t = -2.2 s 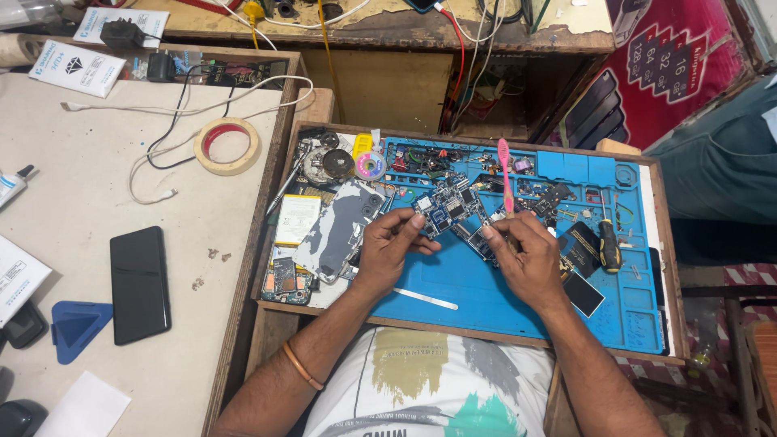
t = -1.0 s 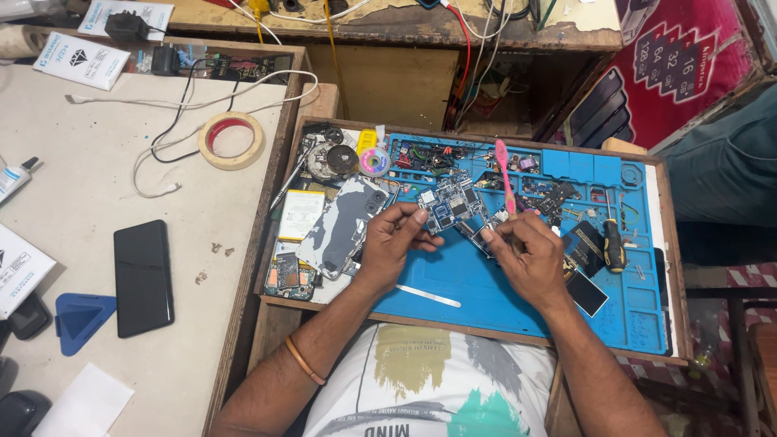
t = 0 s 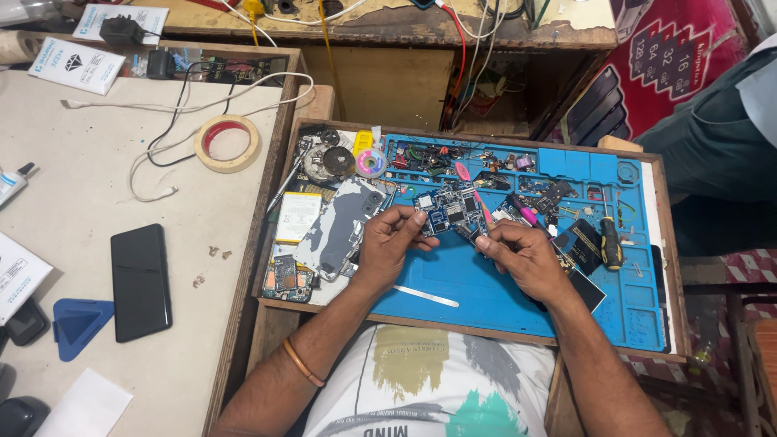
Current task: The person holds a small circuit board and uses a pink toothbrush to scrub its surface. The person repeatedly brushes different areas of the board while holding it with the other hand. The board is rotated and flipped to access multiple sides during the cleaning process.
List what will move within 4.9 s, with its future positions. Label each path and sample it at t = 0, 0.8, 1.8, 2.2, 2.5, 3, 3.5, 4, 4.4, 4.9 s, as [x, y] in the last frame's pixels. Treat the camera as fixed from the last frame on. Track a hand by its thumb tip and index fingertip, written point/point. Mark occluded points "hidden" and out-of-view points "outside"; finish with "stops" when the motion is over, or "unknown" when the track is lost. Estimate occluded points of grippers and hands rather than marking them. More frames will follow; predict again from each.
pink toothbrush: [482, 205] [478, 199] [495, 191] [491, 192] [483, 193] [484, 200] [478, 209] [477, 209] [491, 196] [498, 189]
left hand: [420, 216]/[427, 220] [421, 214]/[429, 226] [420, 215]/[427, 218] [415, 215]/[430, 219] [419, 216]/[420, 191] [417, 213]/[425, 190] [417, 208]/[422, 190] [415, 207]/[420, 192] [418, 210]/[426, 217] [429, 219]/[436, 218]
right hand: [482, 243]/[484, 256] [476, 240]/[483, 245] [483, 235]/[492, 237] [482, 234]/[489, 236] [480, 239]/[492, 243] [483, 241]/[497, 250] [474, 246]/[489, 256] [471, 247]/[486, 254] [488, 234]/[493, 239] [494, 230]/[496, 237]

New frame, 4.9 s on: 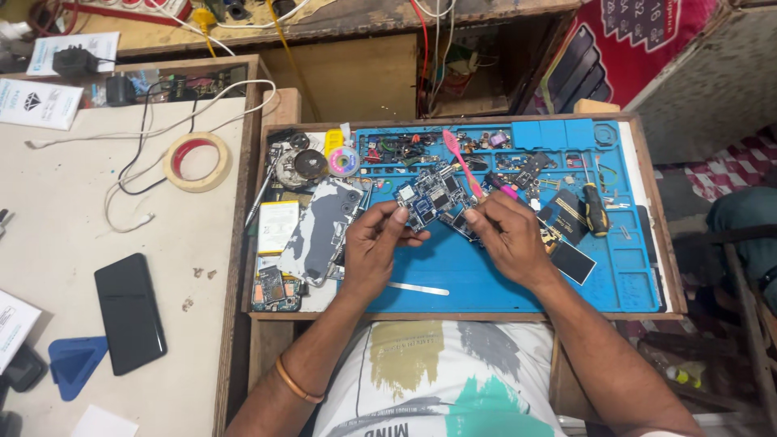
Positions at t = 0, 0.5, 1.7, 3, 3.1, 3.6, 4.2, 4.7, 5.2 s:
small blue circuit board: [433, 197] [432, 198] [428, 199] [430, 201] [430, 201] [427, 215] [419, 238] [379, 206] [395, 217]
pink toothbrush: [467, 172] [465, 177] [468, 175] [469, 180] [470, 180] [465, 184] [444, 200] [440, 210] [418, 236]
left hand: [402, 214]/[410, 211] [400, 214]/[410, 217] [398, 215]/[405, 213] [398, 213]/[408, 222] [398, 214]/[407, 222] [413, 232]/[412, 208] [418, 262]/[427, 196] [367, 211]/[377, 172] [389, 240]/[393, 174]
right hand: [469, 215]/[473, 221] [465, 221]/[475, 230] [463, 226]/[470, 218] [466, 228]/[473, 224] [467, 227]/[473, 223] [468, 225]/[474, 228] [453, 245]/[458, 244] [463, 242]/[448, 204] [444, 264]/[427, 232]

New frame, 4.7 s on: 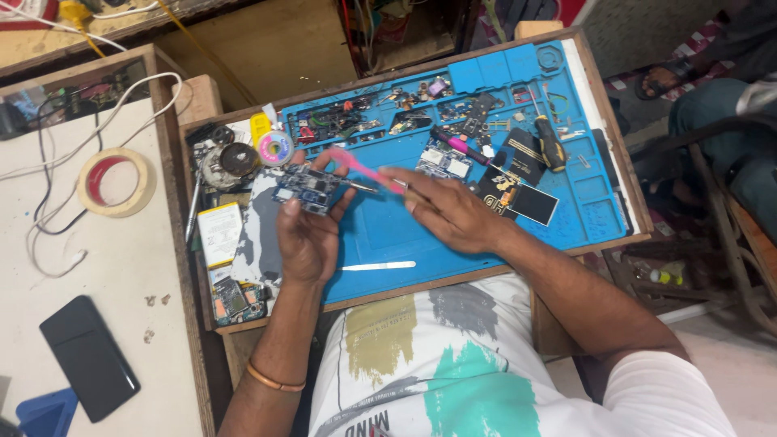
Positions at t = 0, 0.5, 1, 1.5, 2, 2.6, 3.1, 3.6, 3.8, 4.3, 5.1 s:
small blue circuit board: [310, 189] [326, 200] [329, 207] [324, 204] [315, 197] [320, 200] [325, 198] [322, 197] [321, 198] [309, 191] [349, 194]
pink toothbrush: [379, 178] [359, 213] [365, 187] [359, 202] [353, 210] [355, 209] [367, 190] [363, 194] [365, 188] [380, 170] [402, 142]
left hand: [293, 199]/[301, 151] [321, 228]/[317, 150] [324, 229]/[334, 154] [310, 224]/[330, 155] [278, 210]/[320, 155] [268, 196]/[342, 165] [293, 216]/[313, 156] [321, 220]/[317, 157] [322, 225]/[308, 153] [274, 206]/[323, 152] [301, 193]/[375, 187]
right hand: [410, 207]/[386, 169] [393, 236]/[367, 206] [393, 217]/[373, 180] [392, 232]/[371, 195] [390, 239]/[366, 205] [390, 233]/[368, 205] [397, 215]/[377, 184] [391, 217]/[372, 188] [393, 212]/[376, 184] [406, 198]/[392, 164] [416, 189]/[403, 168]

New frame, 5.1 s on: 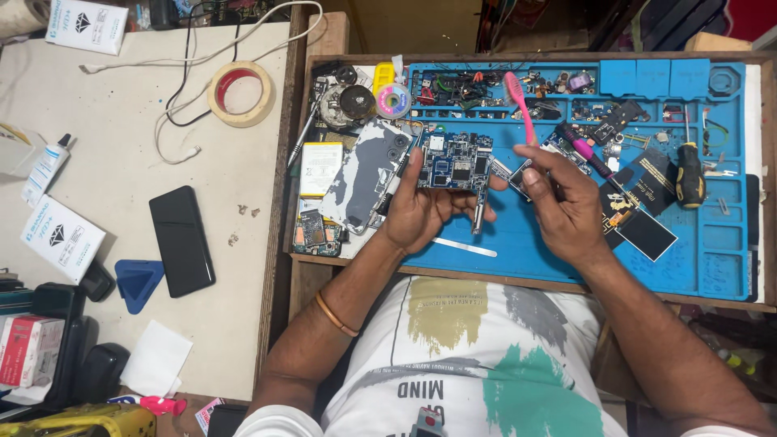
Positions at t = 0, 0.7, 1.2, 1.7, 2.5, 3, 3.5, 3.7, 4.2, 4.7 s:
small blue circuit board: [456, 163] [461, 172] [478, 183] [482, 187] [428, 160] [430, 164] [432, 166] [426, 161] [439, 160] [445, 167]
pink toothbrush: [528, 124] [538, 134] [530, 153] [527, 149] [506, 155] [490, 163] [488, 166] [492, 157] [488, 134] [487, 138]
left hand: [411, 149]/[485, 163] [423, 160]/[487, 165] [445, 167]/[499, 180] [450, 181]/[500, 184] [381, 143]/[457, 153] [383, 143]/[461, 157] [392, 152]/[461, 160] [384, 151]/[452, 150] [416, 182]/[450, 127] [428, 195]/[459, 134]
right hand: [527, 177]/[519, 152] [521, 185]/[560, 131] [515, 188]/[543, 149] [516, 188]/[538, 145] [531, 186]/[524, 156] [519, 192]/[509, 164] [520, 191]/[509, 165] [519, 186]/[510, 157] [491, 189]/[491, 168] [494, 188]/[493, 178]

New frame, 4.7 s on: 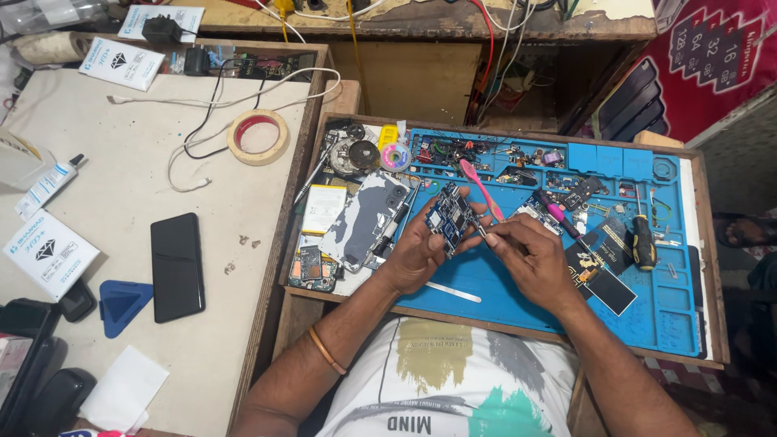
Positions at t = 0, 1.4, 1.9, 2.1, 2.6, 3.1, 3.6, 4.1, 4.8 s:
small blue circuit board: [452, 217] [409, 188] [400, 188] [396, 186] [429, 190] [433, 195] [457, 214] [479, 232] [481, 235]
pink toothbrush: [488, 198] [469, 226] [470, 228] [466, 223] [573, 172] [469, 221] [530, 188] [505, 195] [497, 205]
left hand: [439, 238]/[465, 191] [380, 189]/[423, 172] [372, 187]/[418, 171] [366, 186]/[413, 170] [406, 193]/[447, 176] [422, 198]/[462, 211] [470, 236]/[477, 250] [485, 260]/[484, 268] [458, 226]/[462, 211]
right hand: [491, 241]/[491, 232] [493, 254]/[482, 226] [495, 256]/[482, 231] [494, 253]/[485, 226] [570, 215]/[582, 183] [496, 256]/[486, 225] [529, 229]/[522, 211] [510, 241]/[510, 233] [511, 239]/[505, 249]

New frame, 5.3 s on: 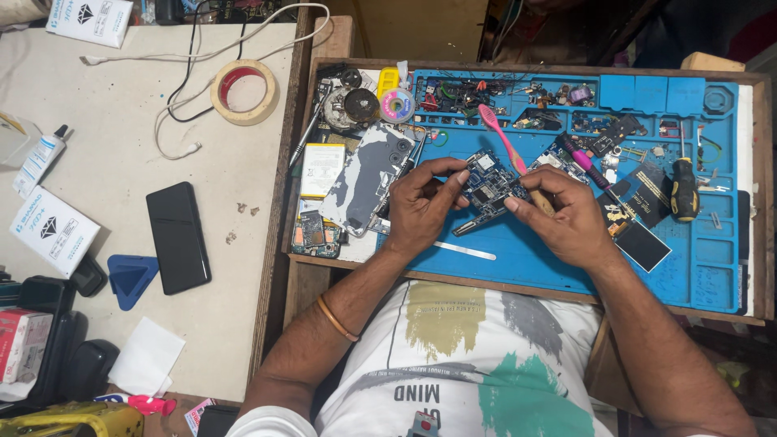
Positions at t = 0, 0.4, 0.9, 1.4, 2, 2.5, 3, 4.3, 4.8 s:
small blue circuit board: [490, 186] [494, 183] [511, 176] [515, 179] [523, 181] [525, 186] [522, 184] [505, 174] [506, 179]
pink toothbrush: [510, 149] [513, 146] [533, 129] [535, 130] [541, 130] [540, 132] [538, 132] [580, 106] [572, 110]
left hand: [463, 178]/[464, 164] [463, 179]/[463, 163] [474, 191]/[472, 175] [480, 196]/[478, 185] [488, 205]/[485, 196] [492, 213]/[489, 206] [488, 211]/[486, 203] [469, 189]/[467, 156] [468, 190]/[467, 151]
right hand: [509, 207]/[517, 194] [513, 206]/[520, 191] [541, 180]/[537, 174] [556, 171]/[543, 172] [556, 183]/[548, 169] [563, 177]/[548, 169] [555, 178]/[543, 171] [539, 173]/[540, 155] [534, 180]/[536, 164]

